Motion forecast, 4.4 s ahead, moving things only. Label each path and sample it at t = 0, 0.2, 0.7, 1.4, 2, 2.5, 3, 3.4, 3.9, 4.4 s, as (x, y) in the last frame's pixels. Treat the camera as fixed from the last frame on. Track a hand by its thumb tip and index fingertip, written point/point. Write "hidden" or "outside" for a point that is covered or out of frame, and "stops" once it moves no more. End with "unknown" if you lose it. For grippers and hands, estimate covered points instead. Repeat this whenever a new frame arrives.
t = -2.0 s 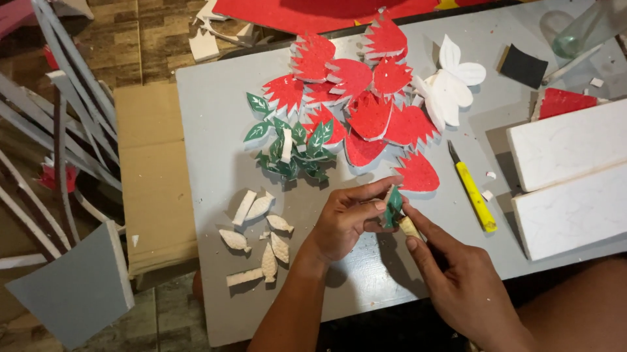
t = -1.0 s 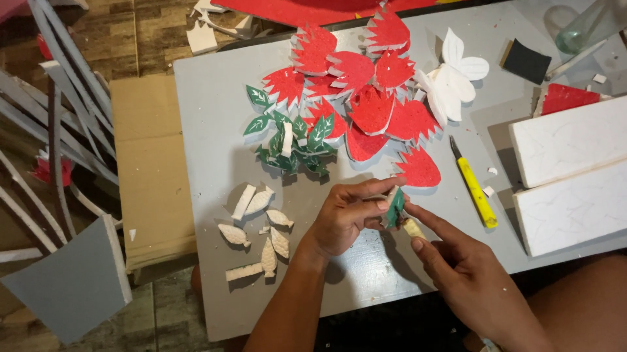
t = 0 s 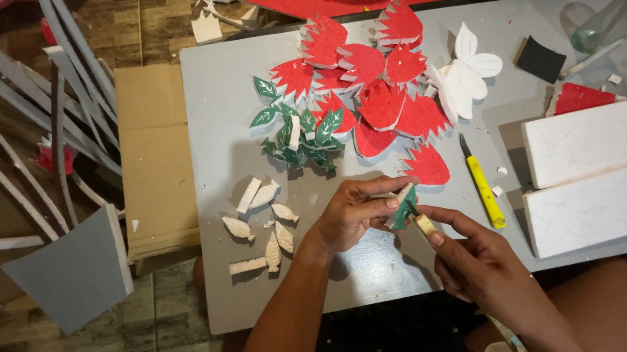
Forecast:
green foam leaf cutout: (403, 206) (403, 206) (403, 208) (403, 207) (403, 209) (404, 209) (402, 206) (399, 198) (402, 190) (404, 189)
wooden-handled carving knife: (426, 226) (426, 225) (426, 228) (428, 229) (427, 232) (428, 229) (434, 238) (437, 236) (423, 213) (419, 211)
left hand: (398, 203)/(413, 178) (398, 203)/(413, 179) (398, 206)/(414, 181) (398, 206)/(413, 181) (399, 205)/(412, 181) (399, 206)/(413, 182) (397, 204)/(412, 177) (401, 196)/(406, 176) (395, 192)/(402, 170) (402, 195)/(404, 175)
right hand: (432, 237)/(408, 211) (432, 236)/(408, 212) (431, 238)/(407, 212) (435, 239)/(410, 211) (435, 241)/(409, 211) (436, 239)/(411, 213) (443, 247)/(415, 217) (444, 245)/(423, 218) (432, 216)/(411, 188) (427, 214)/(407, 188)

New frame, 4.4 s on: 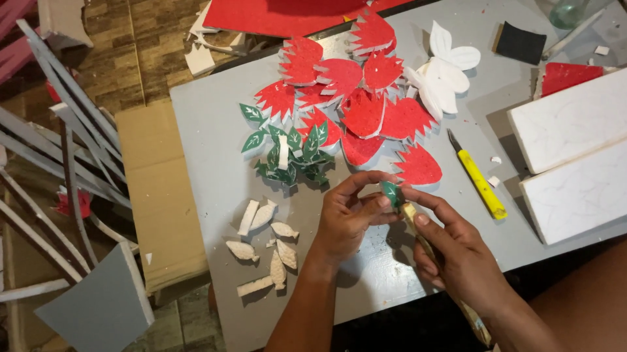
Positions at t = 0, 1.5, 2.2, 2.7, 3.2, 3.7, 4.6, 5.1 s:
wooden-handled carving knife: (410, 213) (416, 217) (415, 217) (416, 222) (416, 219) (414, 222) (417, 220) (440, 234)
right hand: (418, 216)/(397, 192) (423, 219)/(399, 200) (422, 218)/(399, 200) (421, 224)/(399, 201) (422, 222)/(401, 200) (419, 225)/(401, 202) (423, 224)/(404, 205) (450, 239)/(426, 220)

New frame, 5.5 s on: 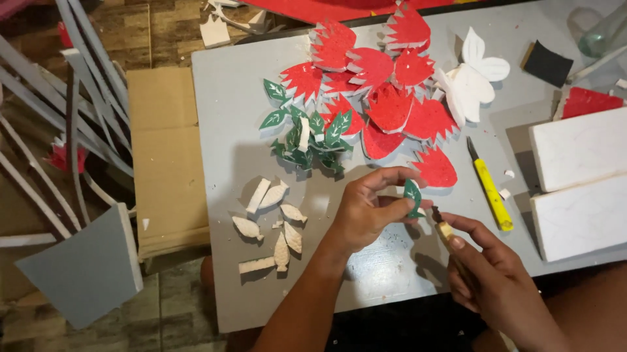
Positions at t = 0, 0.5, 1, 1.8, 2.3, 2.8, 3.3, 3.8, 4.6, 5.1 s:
wooden-handled carving knife: (446, 232) (433, 212) (430, 210) (426, 212) (444, 226) (446, 220) (433, 218) (430, 218) (429, 220) (433, 225)
left hand: (416, 200)/(418, 179) (413, 199)/(417, 166) (412, 200)/(417, 165) (409, 197)/(415, 171) (412, 190)/(414, 170) (405, 196)/(414, 158) (409, 194)/(417, 165) (408, 196)/(416, 167) stops
right hand: (453, 240)/(434, 221) (439, 218)/(423, 194) (438, 216)/(422, 192) (433, 218)/(421, 192) (453, 233)/(432, 207) (455, 226)/(433, 200) (437, 232)/(429, 190) (433, 231)/(426, 190) stops

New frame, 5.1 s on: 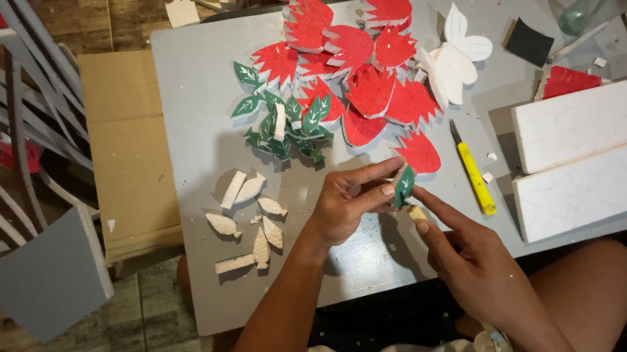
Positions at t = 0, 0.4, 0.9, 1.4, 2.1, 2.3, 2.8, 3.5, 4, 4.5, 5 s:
green foam leaf cutout: (403, 185) (404, 186) (405, 187) (406, 189) (408, 190) (409, 192) (408, 190) (409, 193) (397, 183) (392, 174) (407, 184)
wooden-handled carving knife: (417, 215) (429, 213) (424, 212) (423, 215) (428, 217) (427, 217) (428, 219) (427, 222) (435, 213) (420, 200) (431, 211)
left hand: (393, 190)/(400, 159) (392, 190)/(402, 160) (395, 192)/(405, 163) (396, 195)/(404, 165) (398, 196)/(406, 166) (399, 197)/(407, 167) (398, 196)/(407, 167) (401, 200)/(407, 166) (394, 187)/(399, 159) (391, 184)/(396, 148) (399, 195)/(407, 159)
right hand: (420, 224)/(408, 182) (439, 219)/(412, 194) (434, 217)/(412, 201) (431, 221)/(410, 201) (437, 223)/(412, 202) (434, 222)/(411, 203) (437, 224)/(411, 203) (434, 229)/(409, 202) (444, 219)/(420, 195) (426, 206)/(405, 179) (440, 214)/(414, 197)

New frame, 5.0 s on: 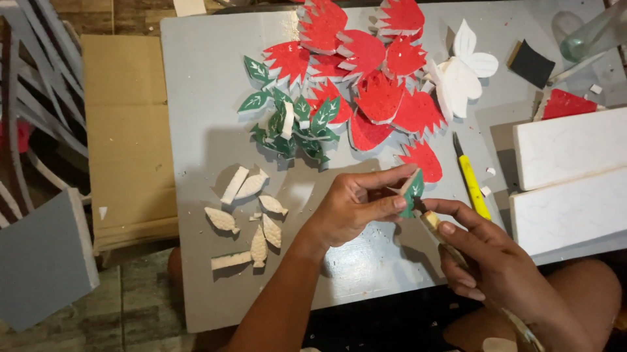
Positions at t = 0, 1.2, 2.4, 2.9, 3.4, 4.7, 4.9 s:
green foam leaf cutout: (411, 193) (414, 198) (417, 209) (402, 188) (391, 174) (384, 171) (385, 173)
wooden-handled carving knife: (432, 221) (434, 225) (437, 235) (433, 220) (415, 205) (402, 195) (401, 200)
left hand: (403, 203)/(413, 168) (405, 209)/(416, 176) (412, 222)/(419, 173) (406, 195)/(412, 171) (382, 175)/(387, 144) (374, 177)/(376, 151) (376, 178)/(379, 151)
right hand: (442, 225)/(416, 207) (443, 231)/(417, 211) (447, 241)/(416, 217) (440, 228)/(419, 200) (423, 212)/(405, 183) (408, 204)/(391, 170) (409, 207)/(393, 170)

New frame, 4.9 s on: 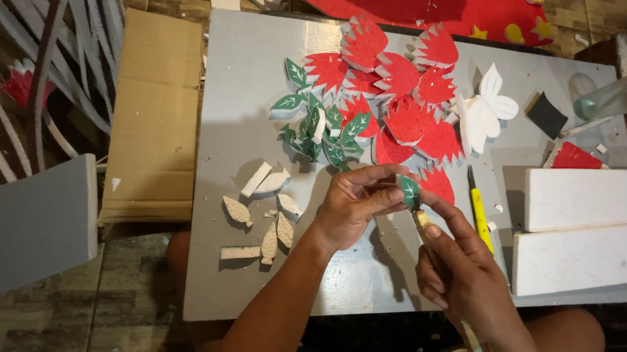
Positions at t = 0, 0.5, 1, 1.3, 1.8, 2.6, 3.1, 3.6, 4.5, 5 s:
green foam leaf cutout: (409, 192) (412, 196) (413, 199) (413, 200) (414, 203) (416, 208) (418, 208) (420, 209) (388, 178) (380, 175)
wooden-handled carving knife: (421, 220) (432, 226) (432, 226) (430, 226) (435, 233) (435, 232) (437, 246) (436, 237) (440, 247) (441, 251)
left hand: (399, 195)/(406, 170) (401, 199)/(410, 176) (404, 202)/(415, 181) (405, 203)/(413, 181) (405, 207)/(414, 183) (407, 211)/(414, 189) (409, 209)/(418, 186) (410, 210)/(420, 187) (398, 199)/(402, 151) (390, 192)/(389, 147)
right hand: (430, 227)/(415, 190) (446, 235)/(425, 204) (445, 235)/(424, 206) (441, 236)/(423, 206) (449, 244)/(428, 211) (448, 241)/(425, 211) (455, 255)/(427, 216) (451, 248)/(427, 215) (433, 256)/(431, 228) (431, 261)/(430, 230)

